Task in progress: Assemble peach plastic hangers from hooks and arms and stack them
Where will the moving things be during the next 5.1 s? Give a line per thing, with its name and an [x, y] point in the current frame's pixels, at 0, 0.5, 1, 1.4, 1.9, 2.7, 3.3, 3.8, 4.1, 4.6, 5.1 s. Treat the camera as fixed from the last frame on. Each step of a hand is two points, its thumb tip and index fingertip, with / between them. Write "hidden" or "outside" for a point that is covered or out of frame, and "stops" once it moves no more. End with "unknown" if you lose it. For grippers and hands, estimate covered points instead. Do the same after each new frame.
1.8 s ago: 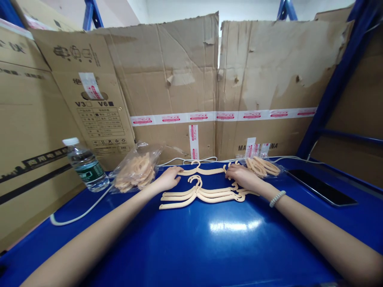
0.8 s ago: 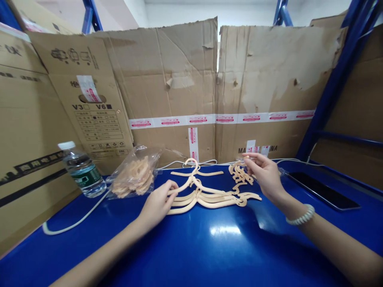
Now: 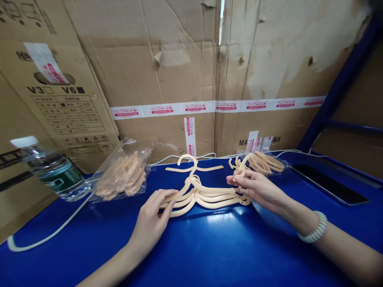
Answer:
peach plastic hanger: [192, 179] [197, 183] [197, 190] [197, 190] [192, 178] [197, 190] [197, 188] stops
peach hanger arm extension: [242, 167] [242, 173] [241, 174] [244, 172] [244, 170] [251, 195] [248, 194] [248, 192] stops
left hand: [174, 199]/[178, 194] [174, 200]/[178, 195] [175, 202]/[180, 198] [175, 202]/[180, 199] [175, 202]/[180, 197] [170, 219]/[167, 225] [167, 215]/[164, 221] [169, 214]/[167, 218] [170, 217]/[167, 218] [167, 210]/[166, 212] [181, 179]/[182, 172]
right hand: [234, 177]/[235, 176] [234, 183]/[239, 187] [233, 184]/[240, 189] [233, 182]/[237, 185] [233, 179]/[236, 180] [256, 197]/[255, 195] [254, 199]/[254, 198] [251, 194]/[254, 194] [248, 179]/[252, 182] [245, 172]/[247, 177] [240, 168]/[234, 172]

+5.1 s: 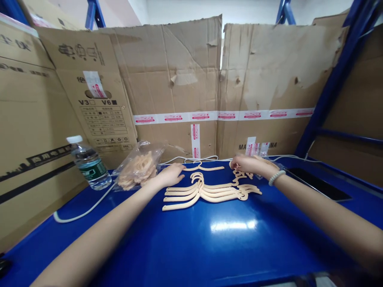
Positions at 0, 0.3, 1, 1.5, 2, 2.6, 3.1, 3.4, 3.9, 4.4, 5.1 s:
peach plastic hanger: [199, 167] [199, 167] [200, 171] [199, 177] [199, 180] [201, 181] [197, 171] [195, 173] [200, 193] [202, 200] [203, 199]
peach hanger arm extension: [233, 164] [232, 166] [237, 164] [239, 160] [238, 167] [241, 168] [247, 159] [249, 172] [255, 212] [250, 199] [256, 199]
left hand: [186, 175]/[187, 169] [190, 172]/[191, 166] [185, 184]/[187, 184] [183, 187]/[190, 184] [181, 187]/[189, 185] [184, 190]/[193, 186] [186, 189]/[190, 185] [182, 187]/[183, 189] [182, 206]/[184, 210] [182, 208]/[186, 208] [198, 215]/[198, 192]
right hand: [237, 168]/[233, 171] [233, 171]/[233, 172] [238, 161]/[234, 160] [235, 171]/[237, 171] [233, 176]/[235, 178] [232, 177]/[237, 179] [239, 168]/[235, 165] [251, 163]/[248, 164] [252, 208]/[242, 200] [251, 195]/[250, 194] [246, 171]/[232, 170]

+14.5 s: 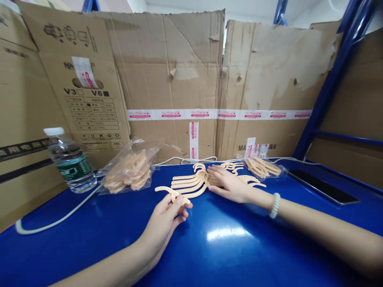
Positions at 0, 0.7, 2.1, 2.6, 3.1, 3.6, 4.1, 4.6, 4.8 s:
peach plastic hanger: [206, 184] [209, 180] [226, 187] [221, 188] [219, 171] [214, 194] [211, 188] stops
peach hanger arm extension: [256, 184] [257, 180] hidden hidden hidden [272, 195] [262, 187] [254, 181] [255, 184]
peach hanger arm extension: [171, 192] [165, 186] [167, 190] [157, 192] [161, 177] [161, 215] [160, 203] [162, 198] [161, 198]
left hand: [188, 195]/[186, 203] [187, 191]/[179, 193] [182, 194]/[179, 198] [178, 195]/[173, 198] [196, 217]/[199, 209] [208, 258]/[210, 221] [203, 242]/[206, 209] stops
right hand: [208, 188]/[205, 173] [217, 181]/[215, 174] [233, 191]/[230, 188] [231, 195]/[227, 193] [232, 185]/[227, 186] [231, 201]/[227, 204] [232, 188]/[228, 187] [258, 189]/[255, 188] [257, 191]/[258, 190]

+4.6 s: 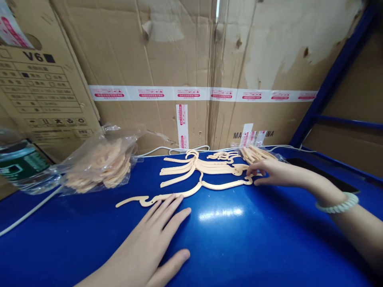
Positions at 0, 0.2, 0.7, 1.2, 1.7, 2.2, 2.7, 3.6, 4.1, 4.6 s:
peach plastic hanger: [195, 167] [195, 167] [195, 167] [195, 167] [195, 167] [195, 167] [195, 167] [195, 168] [202, 148] [212, 169]
peach hanger arm extension: hidden hidden hidden hidden [214, 156] [210, 154] [231, 148] [145, 195] [125, 180] [131, 179]
left hand: [183, 251]/[191, 212] [184, 253]/[192, 214] [184, 254]/[192, 217] [182, 254]/[196, 230] [180, 252]/[195, 233] [180, 253]/[195, 235] [182, 251]/[195, 233] [165, 195]/[164, 205] [147, 176]/[140, 182] [145, 179]/[142, 186]
right hand: [253, 182]/[249, 181] [252, 184]/[252, 182] [253, 184]/[252, 182] [241, 163]/[240, 164] [215, 156]/[210, 154] [206, 158]/[207, 156] [228, 149]/[226, 150] [217, 172]/[215, 171] [222, 164]/[226, 164] [229, 182]/[227, 177]

